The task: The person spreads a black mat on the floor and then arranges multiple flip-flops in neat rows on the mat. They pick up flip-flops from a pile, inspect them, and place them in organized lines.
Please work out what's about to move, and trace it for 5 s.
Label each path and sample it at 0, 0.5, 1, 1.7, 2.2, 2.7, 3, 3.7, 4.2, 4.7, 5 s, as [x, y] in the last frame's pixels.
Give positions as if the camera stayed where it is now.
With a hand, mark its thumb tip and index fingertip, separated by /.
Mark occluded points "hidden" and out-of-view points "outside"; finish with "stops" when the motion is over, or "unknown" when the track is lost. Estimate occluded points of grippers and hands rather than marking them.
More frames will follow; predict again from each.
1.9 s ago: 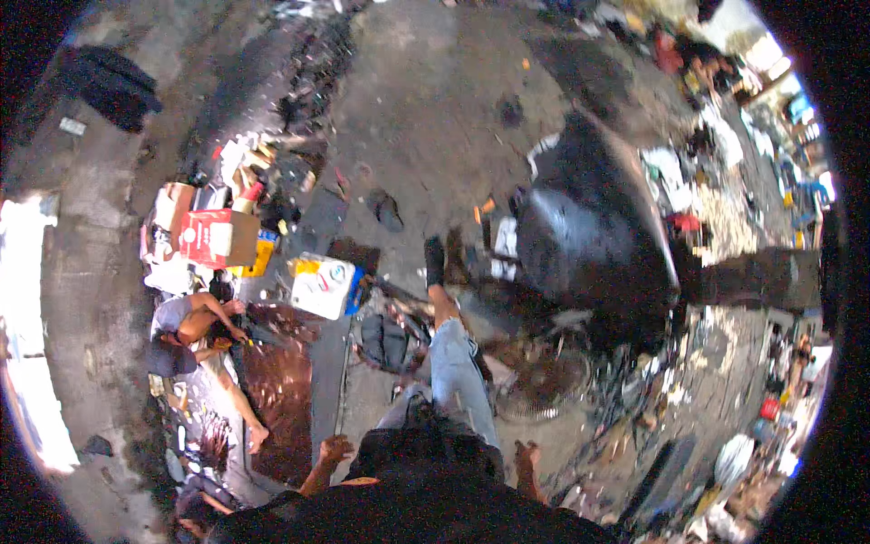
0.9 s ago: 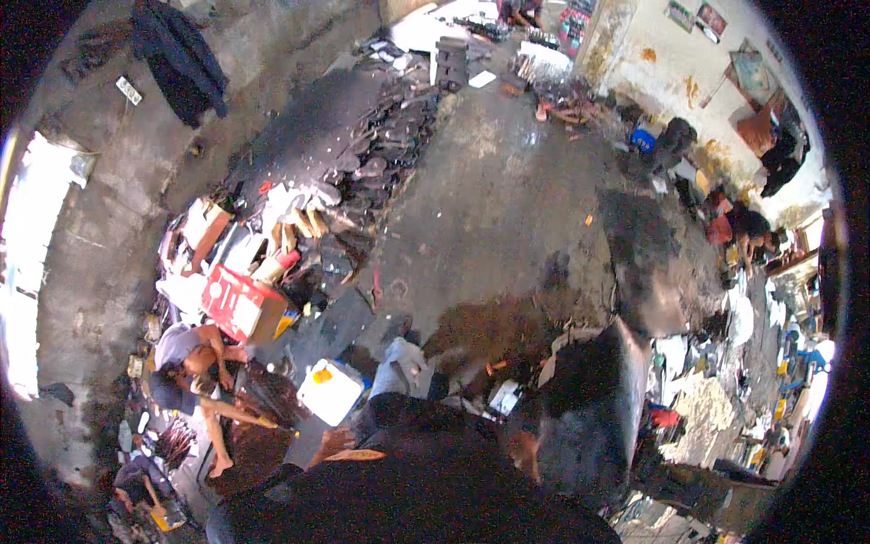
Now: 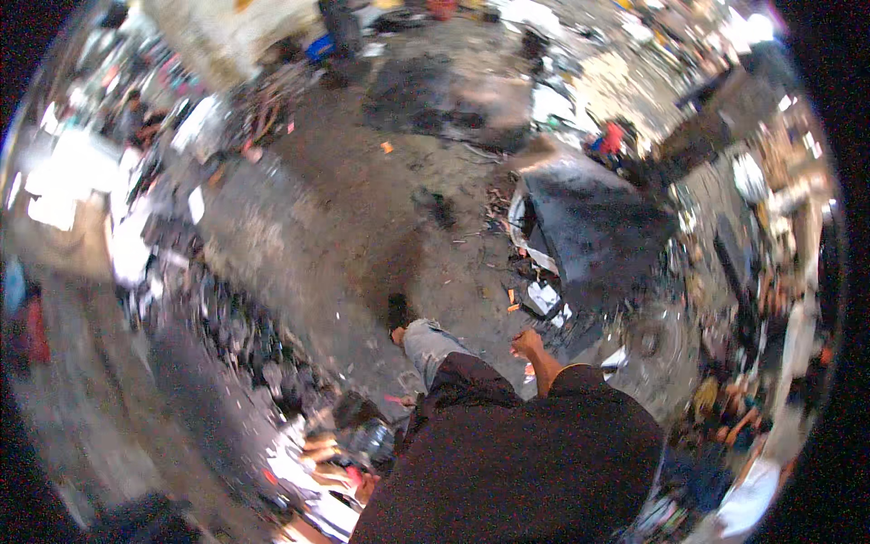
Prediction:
black rubber mat: [446, 102] [446, 102] [446, 102] [446, 102] [446, 102] [446, 102] [446, 102] [446, 102] [446, 102] [426, 104] [430, 115]
left hand: [359, 466]/[358, 463] [292, 369]/[293, 368] [255, 279]/[256, 279] [240, 245]/[239, 248] [262, 243]/[266, 248] [176, 231]/[176, 233] [165, 184]/[166, 183] [241, 76]/[244, 75] [376, 54]/[380, 52] [393, 65]/[391, 67] [392, 59]/[390, 60]
right hand: [513, 344]/[515, 342] [467, 233]/[471, 230] [431, 202]/[432, 207] [384, 106]/[381, 112] [299, 95]/[303, 97] [311, 129]/[316, 132] [301, 190]/[310, 192] [348, 149]/[350, 153] [368, 144]/[372, 154] [366, 125]/[363, 139] [379, 108]/[391, 116]

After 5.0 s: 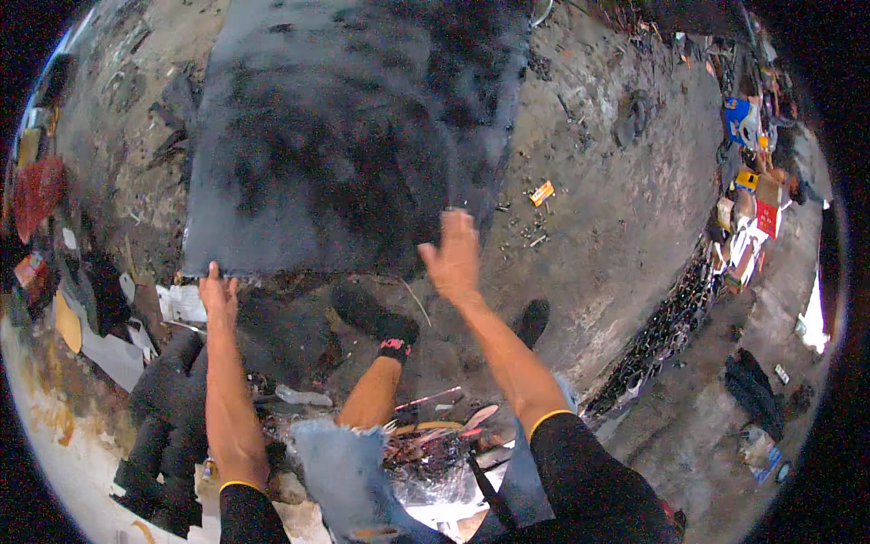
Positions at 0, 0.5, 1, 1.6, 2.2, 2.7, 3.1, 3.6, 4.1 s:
black rubber mat: [356, 129] [366, 129] [363, 86] hidden hidden [794, 388] [710, 490] [666, 492] [627, 372]
left hand: [217, 258]/[215, 259] [219, 254]/[222, 257] [193, 247]/[192, 253] unknown
right hand: [431, 254]/[451, 220] [473, 262]/[504, 257] [468, 267]/[481, 272] unknown

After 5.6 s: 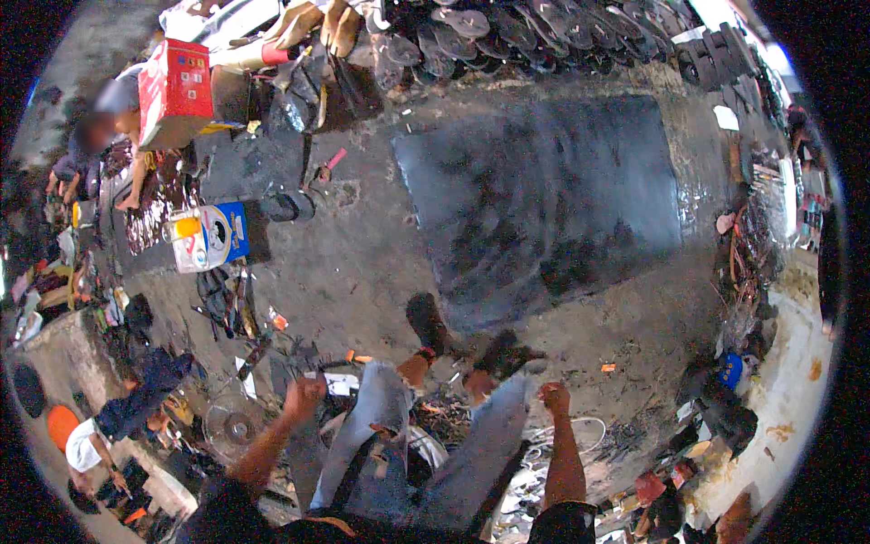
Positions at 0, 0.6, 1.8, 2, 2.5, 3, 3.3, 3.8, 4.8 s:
left hand: [319, 383]/[319, 388] [319, 492]/[320, 490] [326, 493]/[328, 489] [312, 492]/[316, 485] [303, 486]/[306, 482] [300, 485]/[301, 481] [308, 487]/[312, 482] [310, 487]/[314, 485] [305, 481]/[310, 476]
right hand: [541, 388]/[540, 389] [532, 405]/[534, 407] [528, 410]/[527, 413] [516, 404]/[521, 404] [506, 432]/[505, 413] [501, 426]/[501, 417] [511, 421]/[509, 410] [509, 413]/[506, 409] [495, 399]/[492, 392]

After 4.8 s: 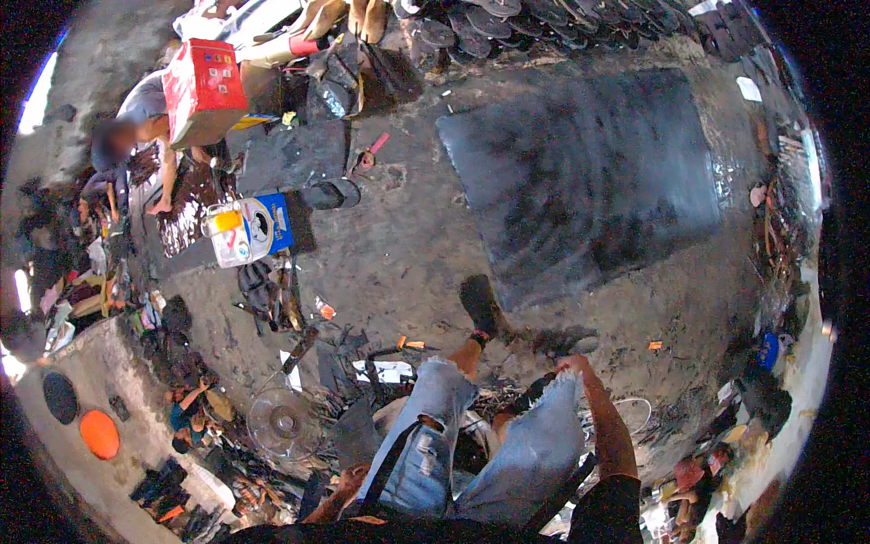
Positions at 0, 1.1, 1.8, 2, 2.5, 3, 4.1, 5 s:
black rubber mat: [578, 180] [578, 180] [578, 180] [578, 180] [578, 180] [578, 180] [564, 173] [512, 173]
left hand: [363, 470]/[368, 464] [374, 474]/[377, 469] [259, 356]/[261, 360] [244, 298]/[246, 297] [250, 186]/[253, 180] [302, 86]/[301, 95] [458, 126]/[465, 107] [479, 43]/[486, 26]
right hand: [554, 381]/[551, 373] [586, 348]/[593, 342] [465, 381]/[467, 380] [454, 351]/[457, 352] [343, 323]/[348, 327] [408, 304]/[403, 299] [507, 312]/[505, 312] [507, 313]/[509, 328]

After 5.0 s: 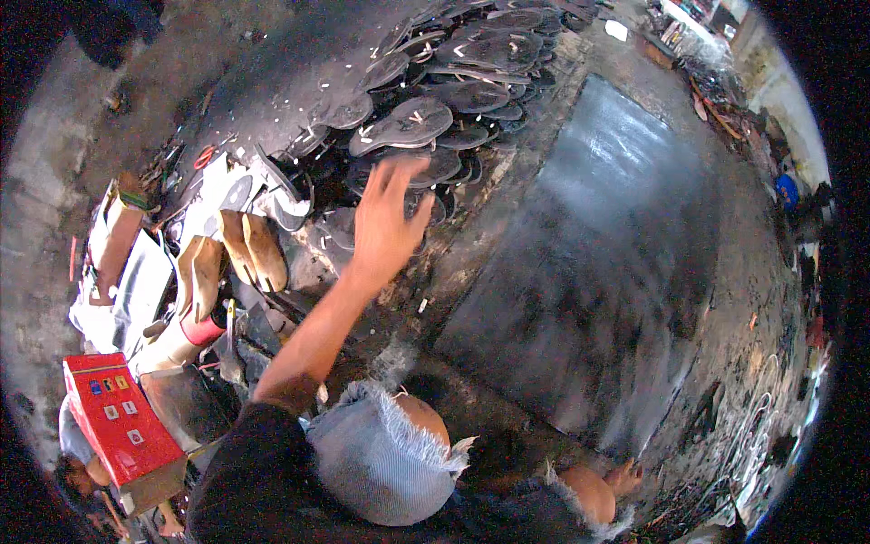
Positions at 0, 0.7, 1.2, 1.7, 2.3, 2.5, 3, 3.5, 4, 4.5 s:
pinkish-beige flip-flop with dark sole: [404, 125] [421, 142] [596, 365] [543, 300] [495, 357] [497, 355] [500, 355] [502, 359] [494, 355] [494, 355]
black flip-flop: [340, 228] [340, 228] [340, 228] [340, 228] [340, 228] [340, 228] [340, 228] [340, 228] [367, 224] [331, 212]
left hand: [427, 202]/[422, 165] [413, 177]/[432, 146] [542, 418]/[567, 433] [482, 285]/[480, 259] [451, 333]/[445, 316] [453, 331]/[446, 315] [461, 341]/[488, 321] [471, 362]/[496, 336] [367, 251]/[363, 208] [335, 225]/[316, 205]
right hand: [637, 449]/[646, 457] [573, 368]/[598, 357] [595, 319]/[638, 283] [589, 341]/[595, 323] [529, 384]/[544, 372] [529, 383]/[544, 372] [528, 382]/[543, 373] [532, 388]/[562, 376] [582, 360]/[604, 347] [539, 354]/[557, 338]

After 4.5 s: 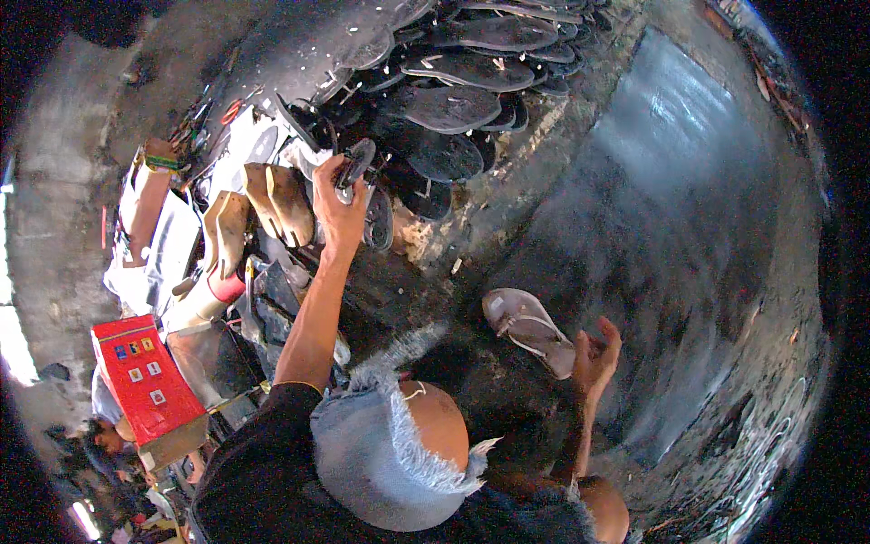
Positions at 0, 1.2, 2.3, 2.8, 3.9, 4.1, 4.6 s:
black flip-flop: [356, 163] [445, 215] [602, 275] [554, 292] [561, 295] stops
left hand: [360, 177]/[338, 156] [421, 224]/[426, 180] [553, 255]/[556, 219] [516, 264]/[503, 240] [554, 182]/[562, 156] outside outside
right hand: [579, 332]/[600, 317] [519, 268]/[521, 256] [646, 313]/[645, 300] [590, 323]/[604, 308] [635, 356]/[657, 342] [660, 335]/[688, 322] [634, 309]/[679, 281]

